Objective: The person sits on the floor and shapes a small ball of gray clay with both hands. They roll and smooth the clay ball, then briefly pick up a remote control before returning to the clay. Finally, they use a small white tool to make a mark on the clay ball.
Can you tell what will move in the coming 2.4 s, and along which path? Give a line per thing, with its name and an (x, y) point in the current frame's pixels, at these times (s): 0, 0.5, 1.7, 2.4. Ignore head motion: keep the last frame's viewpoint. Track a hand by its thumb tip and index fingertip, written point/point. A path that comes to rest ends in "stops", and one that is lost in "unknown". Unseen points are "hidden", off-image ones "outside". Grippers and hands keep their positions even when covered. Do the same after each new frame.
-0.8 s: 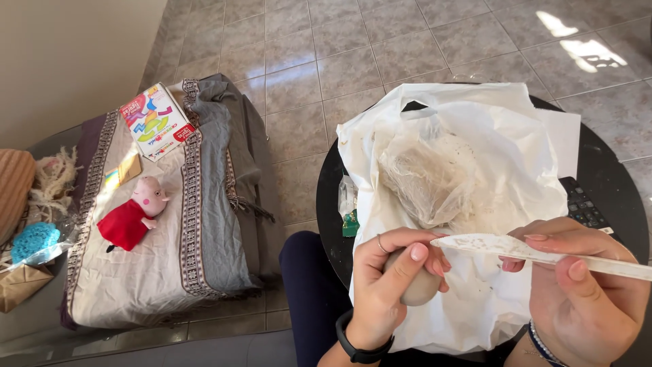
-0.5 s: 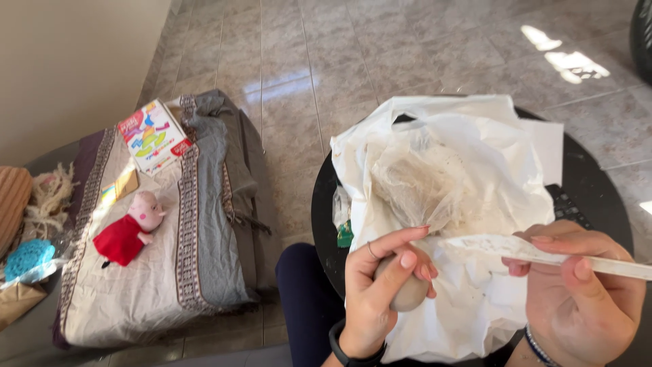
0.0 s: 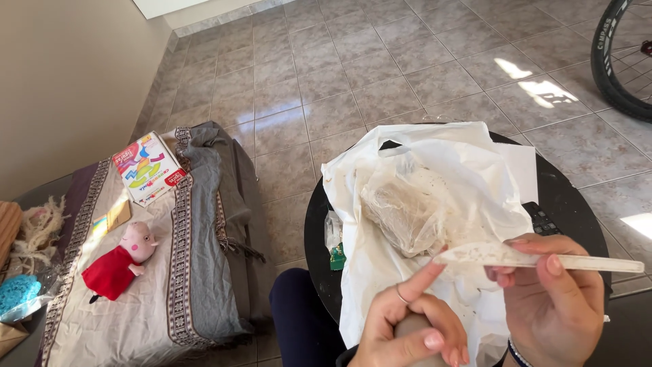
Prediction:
gray clay ball: (418, 342) (417, 340) (438, 339) (419, 331)
white plastic knife: (538, 260) (527, 263) (513, 263) (532, 258)
left hand: (438, 335)/(442, 257) (432, 323)/(438, 248) (464, 340)/(462, 260) (437, 325)/(438, 236)
right hand: (548, 264)/(521, 262) (539, 261)/(511, 257) (520, 258)/(496, 256) (544, 256)/(518, 260)

